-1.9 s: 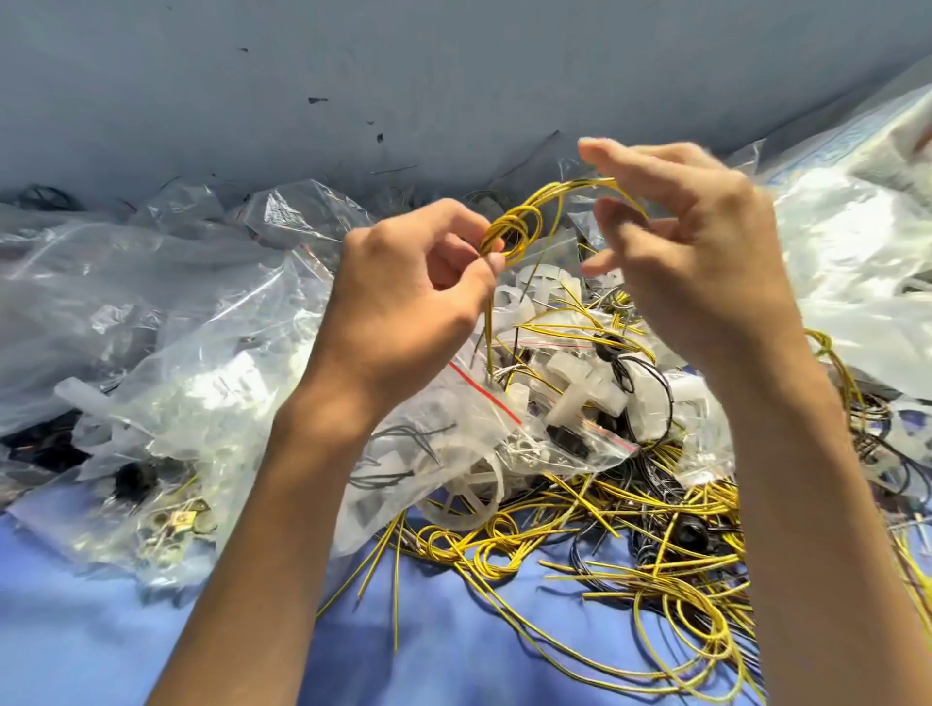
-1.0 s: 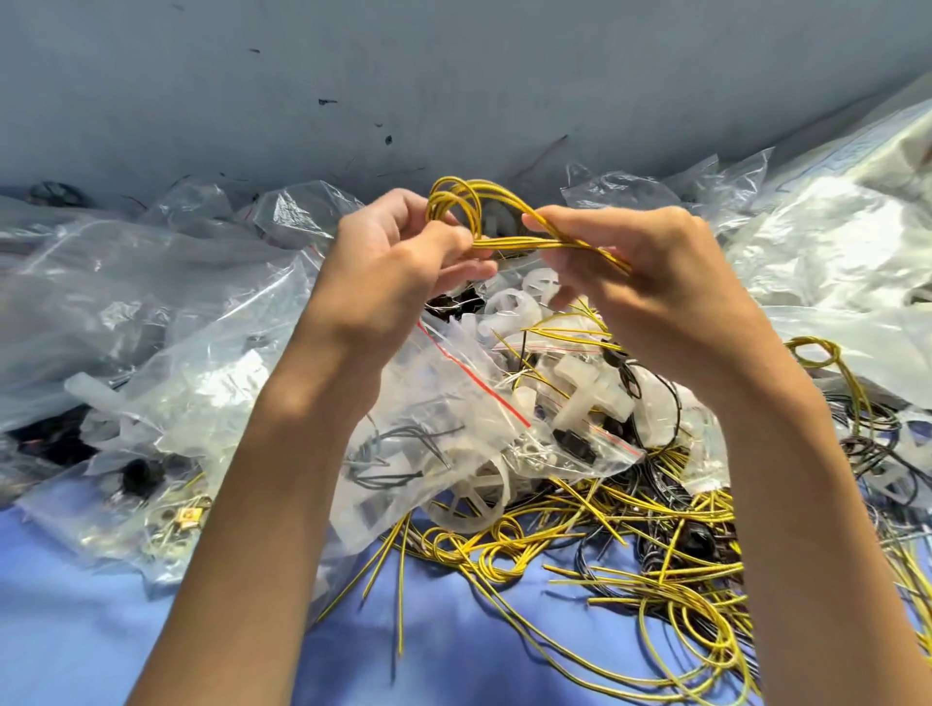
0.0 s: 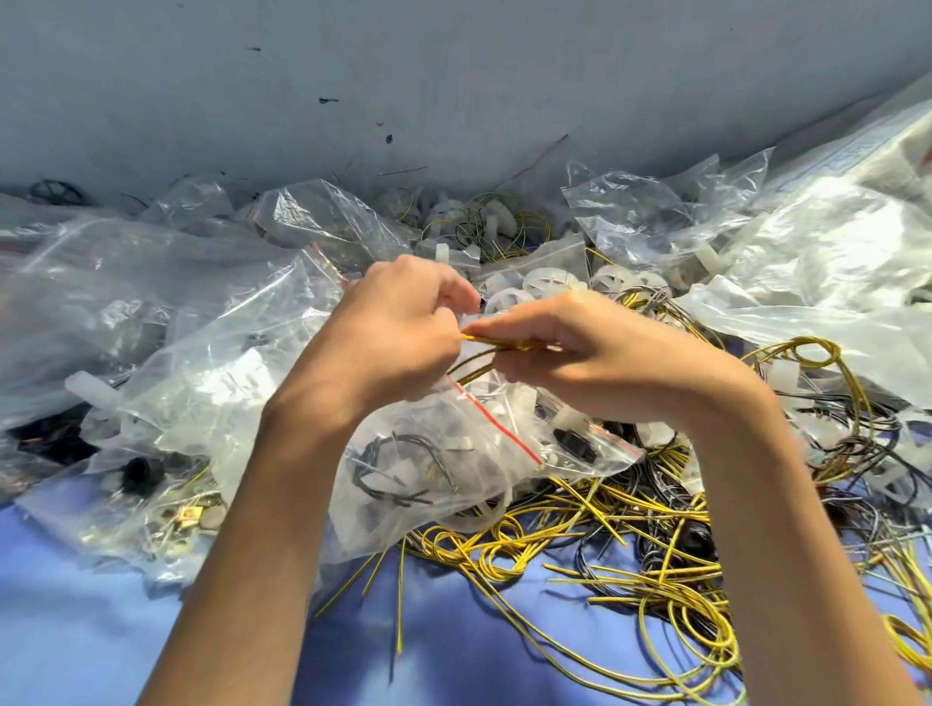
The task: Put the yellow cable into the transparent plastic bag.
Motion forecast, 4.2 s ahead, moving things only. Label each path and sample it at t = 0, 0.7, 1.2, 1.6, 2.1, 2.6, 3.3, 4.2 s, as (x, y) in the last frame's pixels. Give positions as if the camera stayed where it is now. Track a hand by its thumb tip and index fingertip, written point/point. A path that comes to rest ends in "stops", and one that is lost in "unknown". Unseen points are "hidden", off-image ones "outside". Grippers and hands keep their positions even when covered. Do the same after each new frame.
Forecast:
coiled yellow cable: (481, 349) (389, 428) (365, 426) (363, 451) (305, 481) stops
large clear zip bag with red seal: (415, 466) (416, 460) (412, 452) (400, 460) (401, 479) (351, 489) stops
small round black part: (575, 444) (575, 444) (575, 444) (575, 444) (575, 444) (575, 444) hidden (507, 372)
left hand: (425, 313)/(485, 300) (428, 336)/(551, 251) (430, 314)/(531, 240) (457, 288)/(506, 281) (508, 397)/(509, 352) (569, 415)/(588, 421) (581, 443)/(590, 419) (523, 386)/(509, 370)
right hand: (491, 357)/(458, 349) (457, 405)/(410, 410) (441, 401)/(439, 406) (491, 348)/(460, 353) (575, 397)/(540, 369) (554, 367)/(540, 357) (543, 372)/(548, 384) (508, 370)/(496, 363)

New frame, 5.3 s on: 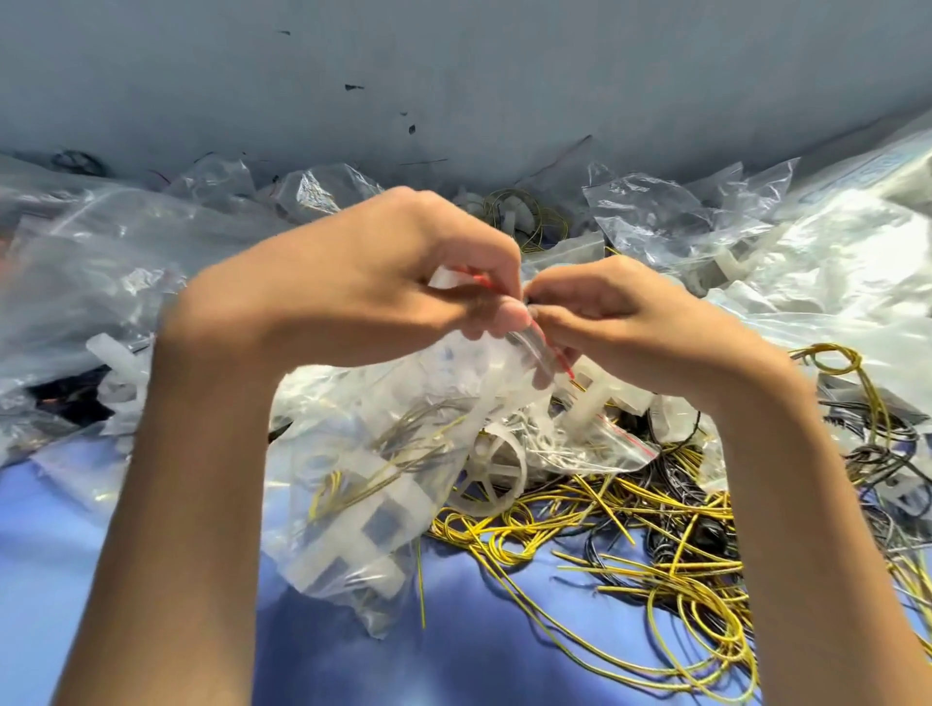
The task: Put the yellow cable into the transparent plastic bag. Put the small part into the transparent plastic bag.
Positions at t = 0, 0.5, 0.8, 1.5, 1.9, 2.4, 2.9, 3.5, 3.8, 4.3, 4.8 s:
coiled yellow cable: (347, 488) (348, 509) (337, 499) (339, 491) (344, 503) (341, 504) (361, 495) (342, 495) (337, 502) (353, 497) (367, 494)
large clear zip bag with red seal: (390, 466) (383, 492) (383, 471) (374, 481) (390, 492) (395, 492) (403, 487) (392, 487) (375, 496) (429, 519) (424, 431)
small clear bag of metal parts: (590, 441) (590, 441) (590, 441) (585, 402) (608, 326) (621, 345) (576, 383) (560, 339) (562, 357) (619, 340) (623, 389)
left hand: (540, 314)/(522, 329) (542, 365)/(489, 385) (469, 329)/(411, 337) (405, 349)/(422, 335) (539, 321)/(495, 322) (584, 327)/(535, 301) (564, 221)/(496, 287) (542, 251)/(491, 258) (516, 385)/(481, 335) (578, 478)/(563, 503) (448, 249)/(452, 285)
right hand: (517, 313)/(518, 343) (473, 352)/(466, 385) (541, 431)/(529, 377) (557, 365)/(576, 367) (596, 259)/(592, 269) (567, 257)/(583, 264) (533, 328)/(548, 337) (544, 255)/(561, 300) (554, 321)/(577, 331) (625, 290)/(612, 281) (605, 319)/(581, 328)

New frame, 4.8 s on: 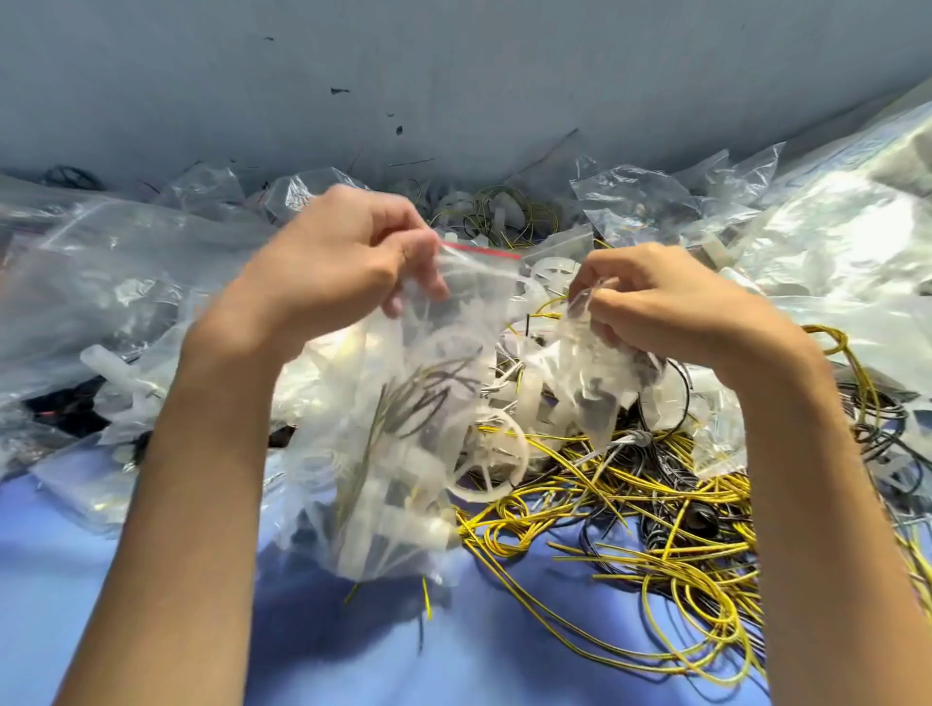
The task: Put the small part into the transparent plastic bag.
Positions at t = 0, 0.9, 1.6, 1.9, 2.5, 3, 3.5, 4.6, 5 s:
coiled yellow cable: (357, 488) (455, 442) (385, 473) (359, 652) stops
large clear zip bag with red seal: (408, 422) (490, 376) (433, 393) (374, 525) stops
small clear bag of metal parts: (600, 371) (648, 410) (641, 394) (612, 394) (555, 346) (515, 256) (541, 272) (536, 346) (537, 353)
left hand: (429, 243)/(433, 279) (454, 332)/(473, 308) (421, 338)/(396, 326) (470, 330)/(444, 331) (535, 360)/(512, 339) (486, 258)/(470, 262) (556, 306)/(533, 295) (542, 275)/(535, 278) (526, 254)/(542, 277)
right hand: (587, 306)/(565, 317) (537, 291)/(580, 335) (553, 257)/(549, 313) (532, 273)/(538, 322) (529, 273)/(523, 284) (543, 313)/(529, 272) (553, 240)/(541, 219) (535, 234)/(527, 258) (531, 239)/(553, 262)

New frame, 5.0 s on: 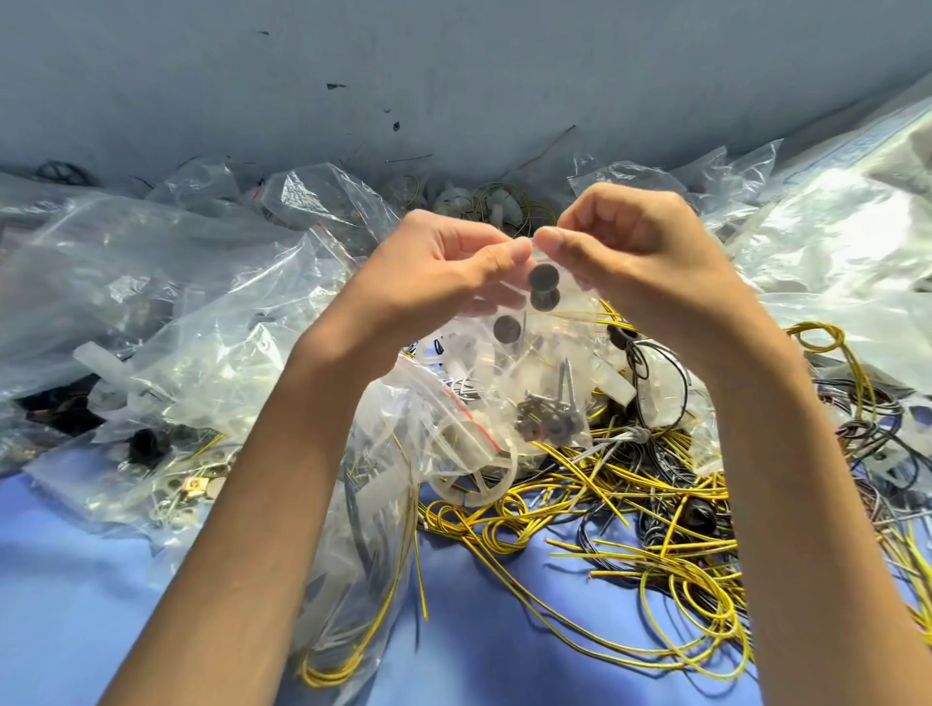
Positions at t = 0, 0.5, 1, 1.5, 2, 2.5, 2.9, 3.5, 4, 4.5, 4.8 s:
small clear bag of metal parts: (536, 349) (540, 348) (532, 347) (520, 294) (545, 252) (562, 283) (549, 304) (507, 309) (518, 315) (525, 305) (514, 274)
left hand: (525, 249)/(541, 273) (541, 243)/(548, 255) (535, 239)/(538, 271) (470, 172)/(485, 212) (485, 199)/(455, 195) (599, 339)/(572, 275) (572, 349)/(577, 342) (560, 281)/(476, 347) (558, 379)/(525, 357) (466, 399)/(457, 357) (438, 379)/(423, 384)
right hand: (530, 235)/(552, 257) (541, 231)/(555, 238) (531, 243)/(541, 253) (524, 353)/(530, 347) (549, 263)/(562, 181) (535, 273)/(522, 224) (508, 281)/(511, 223) (507, 320)/(529, 257) (515, 328)/(533, 301) (511, 301)/(546, 309) (507, 294)/(513, 260)

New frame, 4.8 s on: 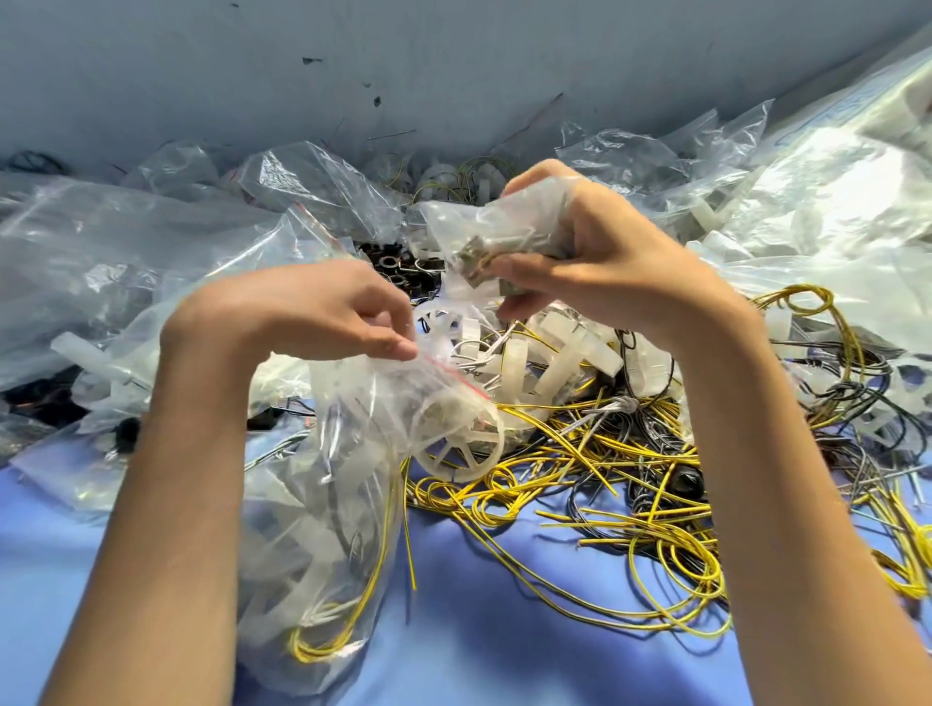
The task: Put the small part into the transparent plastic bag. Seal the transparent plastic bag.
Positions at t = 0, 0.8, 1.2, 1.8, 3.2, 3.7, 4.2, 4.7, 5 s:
coiled yellow cable: (344, 627) (452, 612) (471, 604) (463, 620) hidden (511, 585) (556, 608) (605, 632) (606, 633)
large clear zip bag with red seal: (335, 509) (460, 458) (469, 434) (455, 460) (443, 402) (455, 417) (462, 440) (507, 462) (502, 469)
small clear bag of metal parts: (492, 245) (508, 386) (493, 402) (470, 490) hidden (480, 434) (514, 453) (549, 473) (544, 476)
left hand: (420, 356)/(406, 361) (610, 256)/(614, 263) (603, 209)/(612, 209) (567, 221)/(563, 215) (394, 171)/(362, 218) (413, 337)/(404, 372) (428, 392)/(427, 380) (413, 303)/(407, 310) (401, 308)/(383, 317)
right hand: (486, 266)/(490, 230) (494, 379)/(483, 341) (533, 351)/(505, 329) (484, 403)/(510, 417) (603, 245)/(604, 279) (565, 311)/(560, 313) (521, 314)/(511, 287) (564, 309)/(566, 324) (591, 300)/(586, 323)

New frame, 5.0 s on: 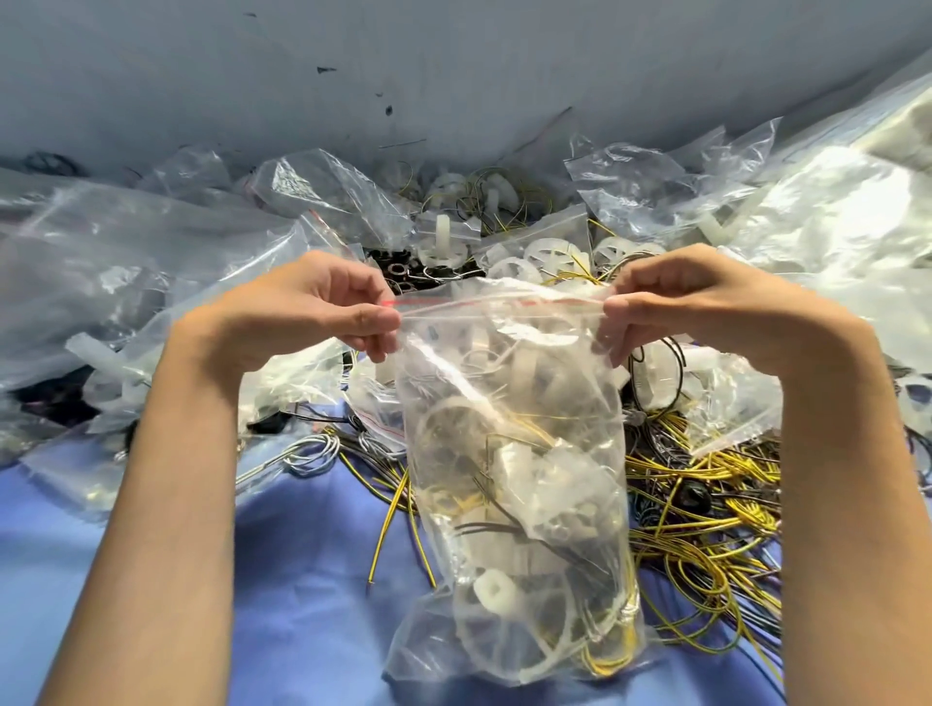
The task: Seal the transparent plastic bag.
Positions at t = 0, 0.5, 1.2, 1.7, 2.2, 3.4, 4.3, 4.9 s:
coiled yellow cable: (617, 648) (602, 645) (588, 631) (585, 627) stops
large clear zip bag with red seal: (517, 480) (506, 478) (501, 471) stops
small clear bag of metal parts: (553, 488) (541, 485) (534, 478) (534, 477) stops
left hand: (417, 318)/(395, 325) (414, 319)/(394, 330) (402, 308)/(407, 321) (420, 306)/(424, 312) (433, 312)/(426, 308) (482, 317)/(479, 317) (488, 309)/(489, 302) (488, 311)/(488, 308)
right hand: (602, 314)/(596, 335) (605, 310)/(600, 337) (596, 307)/(587, 320) (592, 312)/(577, 321) (582, 305)/(577, 317) (540, 314)/(542, 328) (516, 309)/(515, 320) (500, 309)/(499, 316)

